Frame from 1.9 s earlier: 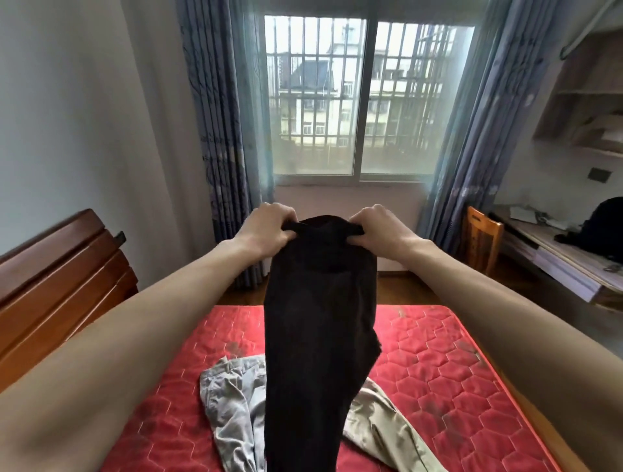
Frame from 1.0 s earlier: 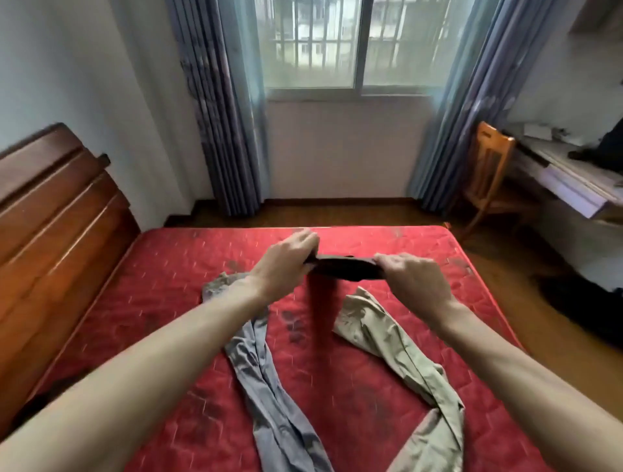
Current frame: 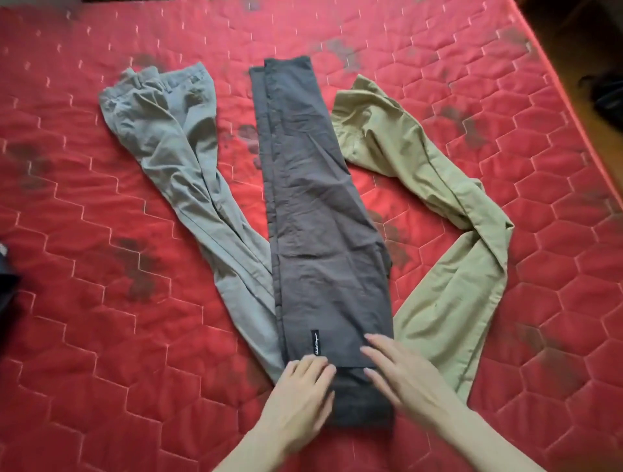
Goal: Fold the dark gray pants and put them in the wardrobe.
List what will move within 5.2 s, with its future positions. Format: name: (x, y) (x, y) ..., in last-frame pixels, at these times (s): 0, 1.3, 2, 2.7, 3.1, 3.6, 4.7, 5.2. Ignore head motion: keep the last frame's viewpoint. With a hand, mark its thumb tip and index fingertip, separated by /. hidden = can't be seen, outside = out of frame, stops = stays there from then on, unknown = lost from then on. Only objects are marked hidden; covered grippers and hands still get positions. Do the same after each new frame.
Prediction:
dark gray pants: (321, 248) (327, 254) (328, 235) (326, 223) (324, 219) (324, 221) (325, 233) (316, 219)
left hand: (335, 402)/(333, 379) (294, 390)/(327, 348) (321, 334)/(313, 351) (299, 282)/(301, 272) (297, 281)/(287, 268) (319, 295)/(325, 271) (296, 288)/(316, 264) (295, 256)/(287, 247)
right hand: (365, 367)/(364, 351) (392, 388)/(360, 353) (378, 324)/(387, 336) (369, 259)/(373, 265) (371, 258)/(379, 252) (353, 279)/(348, 252) (378, 286)/(356, 264) (365, 235)/(362, 231)

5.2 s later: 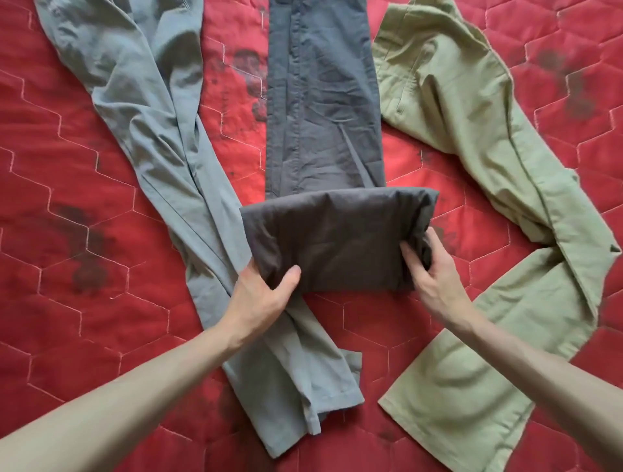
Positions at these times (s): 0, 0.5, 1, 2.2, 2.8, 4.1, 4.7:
dark gray pants: (333, 214) (333, 191) (333, 193) (349, 259) (350, 197) (356, 220) (353, 201)
left hand: (296, 268)/(287, 251) (284, 227)/(267, 203) (297, 284)/(296, 222) (311, 331)/(328, 312) (304, 184)/(292, 176) (317, 283)/(326, 259) (302, 186)/(281, 179)
right hand: (400, 246)/(397, 240) (401, 201)/(405, 211) (417, 220)/(416, 182) (430, 335)/(422, 306) (404, 200)/(409, 196) (418, 276)/(408, 251) (404, 177)/(421, 170)

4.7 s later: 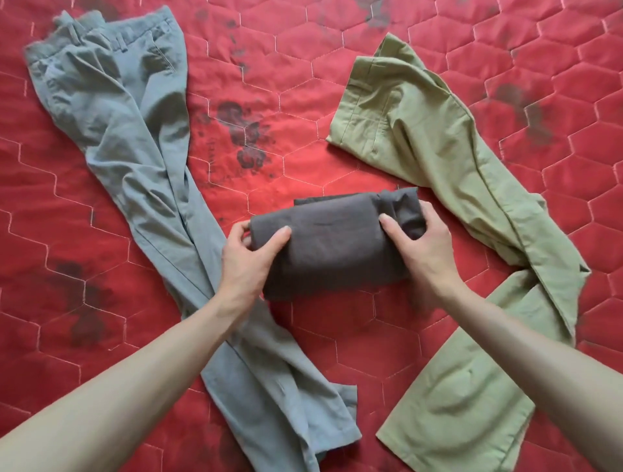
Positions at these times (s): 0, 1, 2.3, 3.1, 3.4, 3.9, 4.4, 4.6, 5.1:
dark gray pants: (336, 243) (318, 244) hidden hidden hidden hidden hidden hidden hidden
left hand: (287, 234)/(267, 227) (295, 249)/(283, 243) unknown
right hand: (381, 219)/(397, 210) (346, 240)/(349, 238) unknown

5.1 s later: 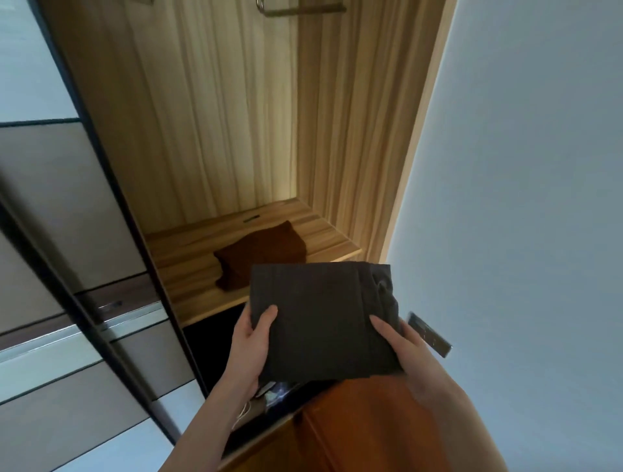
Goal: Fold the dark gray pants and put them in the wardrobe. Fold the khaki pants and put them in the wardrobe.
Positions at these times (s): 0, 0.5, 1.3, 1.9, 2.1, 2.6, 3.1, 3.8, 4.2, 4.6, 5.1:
dark gray pants: (325, 321) (280, 278) (265, 234) (266, 247) (265, 243) (264, 247) (264, 247) (264, 247) hidden hidden hidden
left hand: (275, 304)/(272, 293) (251, 287)/(241, 268) (245, 241)/(231, 232) (242, 254)/(221, 245) (246, 251)/(233, 240) (242, 257)/(226, 246) (223, 272)/(207, 259) outside unknown
right hand: (371, 318)/(373, 310) (315, 268)/(320, 263) (289, 219)/(293, 220) (295, 229)/(305, 227) (284, 231)/(289, 221) (281, 240)/(287, 229) (255, 259)/(261, 243) (23, 433)/(30, 388) outside unknown

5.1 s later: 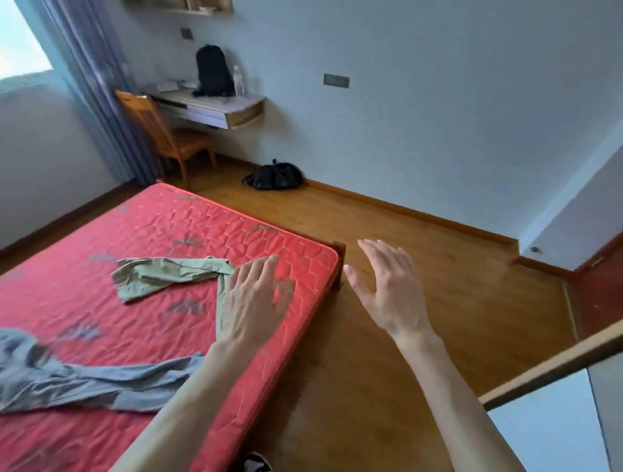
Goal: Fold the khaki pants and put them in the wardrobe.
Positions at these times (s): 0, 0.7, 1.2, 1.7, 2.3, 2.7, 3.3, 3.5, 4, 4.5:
khaki pants: (200, 271) (200, 271) (200, 271) (200, 271) (200, 271) (200, 271) (179, 273) (181, 271) (184, 256) (181, 209)
left hand: (291, 278)/(276, 256) (153, 229)/(140, 223) (134, 213)/(119, 212) (119, 215)/(104, 218) (131, 270)/(123, 273) (137, 286)/(123, 284) (139, 291)/(131, 288) (142, 283)/(137, 277) (156, 260)/(159, 256) (161, 211)/(151, 211)
right hand: (347, 265)/(361, 242) (189, 212)/(199, 197) (166, 196)/(169, 190) (151, 206)/(151, 201) (149, 250)/(146, 245) (140, 267)/(133, 257) (139, 267)/(129, 265) (141, 267)/(136, 268) (148, 248)/(144, 248) (156, 183)/(143, 183)

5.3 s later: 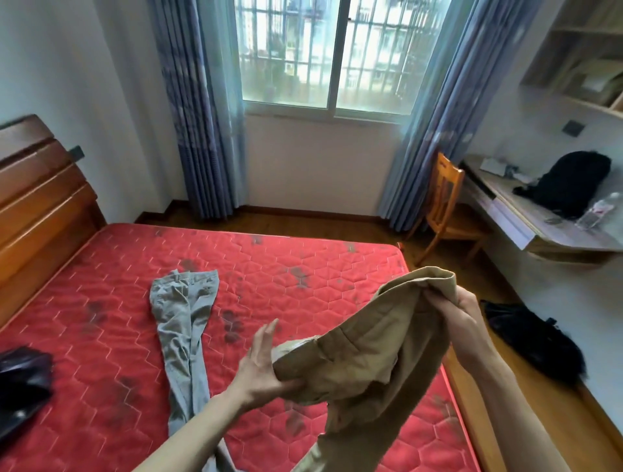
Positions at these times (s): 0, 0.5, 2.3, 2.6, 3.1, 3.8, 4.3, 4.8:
khaki pants: (375, 375) (385, 371) (343, 338) (323, 335) (336, 331) (306, 329) (300, 200) (322, 184)
left hand: (303, 379)/(278, 320) (283, 325)/(309, 309) (359, 207)/(349, 216) (341, 204)/(326, 216) (328, 232)/(314, 218) (308, 254)/(305, 243) (284, 102)/(281, 101) (301, 168)/(298, 166)
right hand: (426, 289)/(413, 288) (446, 278)/(442, 289) (431, 205)/(384, 213) (367, 259)/(366, 247) (381, 240)/(383, 226) (352, 265)/(363, 251) (338, 103)/(333, 110) (352, 175)/(353, 174)

